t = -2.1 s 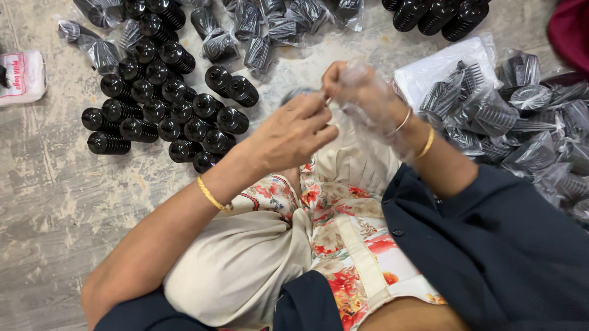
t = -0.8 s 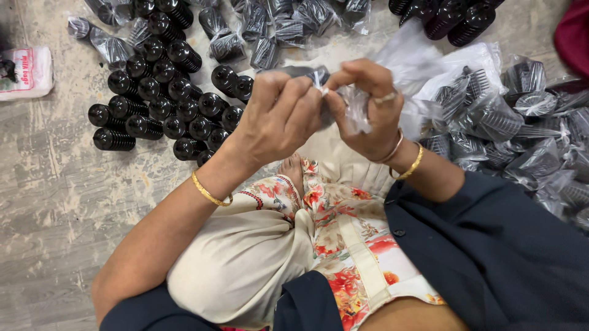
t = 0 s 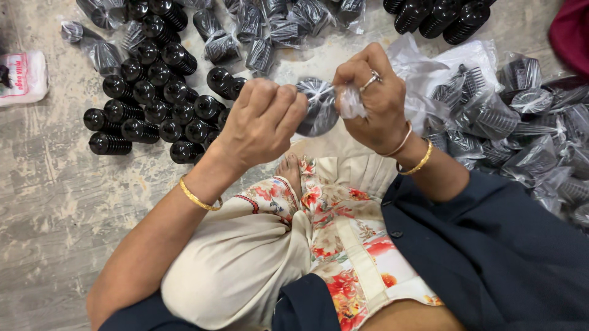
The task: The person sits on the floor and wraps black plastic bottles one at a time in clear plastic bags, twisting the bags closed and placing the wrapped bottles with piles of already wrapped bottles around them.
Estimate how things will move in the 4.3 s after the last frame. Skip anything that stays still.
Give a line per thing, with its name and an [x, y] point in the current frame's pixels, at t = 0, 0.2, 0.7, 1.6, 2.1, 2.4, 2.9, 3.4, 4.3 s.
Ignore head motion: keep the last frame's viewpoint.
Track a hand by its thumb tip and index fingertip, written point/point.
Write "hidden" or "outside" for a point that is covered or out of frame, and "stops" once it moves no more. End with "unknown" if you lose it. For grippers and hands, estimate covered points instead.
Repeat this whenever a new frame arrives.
black ribbed bottle in clear wrap: [313, 107] [314, 90] hidden hidden hidden hidden hidden hidden hidden
black ribbed plastic bottle: [227, 120] [227, 120] [227, 120] [267, 127] [259, 124] stops
clear plastic bag: [405, 83] [366, 98] [367, 54] [322, 104] [304, 124] [298, 124] [280, 124] [287, 124] [299, 156]
left hand: [293, 114]/[302, 94] [296, 101]/[298, 88] [189, 83]/[183, 83] [285, 124]/[270, 107] [276, 113]/[272, 112] [266, 109]/[263, 109] [254, 116]/[255, 111] [276, 113]/[273, 109] [264, 143]/[260, 141]
right hand: [336, 86]/[338, 77] [336, 80]/[336, 69] [340, 8]/[340, 5] [298, 87]/[302, 86] [280, 90]/[285, 106] [276, 105]/[279, 92] [282, 95]/[284, 95] [278, 99]/[280, 101] [296, 121]/[303, 123]

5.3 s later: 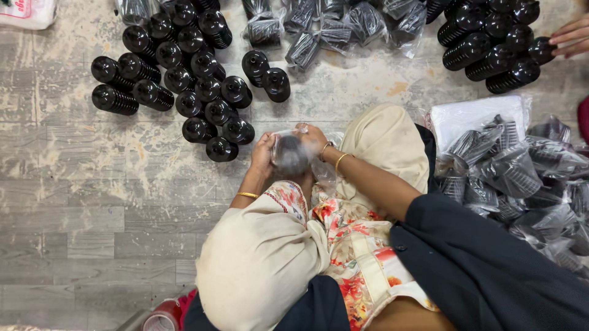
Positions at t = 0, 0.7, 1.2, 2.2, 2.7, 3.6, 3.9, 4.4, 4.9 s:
black ribbed plastic bottle: [290, 154] [319, 141] [376, 130] [394, 169] [405, 192] [452, 147] [436, 172] [457, 161] [413, 124]
clear plastic bag: [304, 156] [378, 68] [437, 68] [387, 182] [373, 159] [447, 101] [409, 120] [449, 101] [450, 97]
left hand: [277, 129]/[282, 129] [303, 145]/[313, 129] [315, 87]/[322, 77] [361, 155]/[369, 148] [355, 142]/[372, 125] [360, 126]/[365, 121] [363, 125]/[371, 114] [352, 123]/[364, 113] [348, 118]/[352, 107]
right hand: [285, 128]/[290, 131] [350, 131]/[338, 123] [367, 103]/[362, 91] [361, 127]/[358, 123] [362, 125]/[359, 127] [376, 118]/[387, 111] [374, 115]/[377, 91] [382, 120]/[377, 111] [386, 94]/[389, 91]

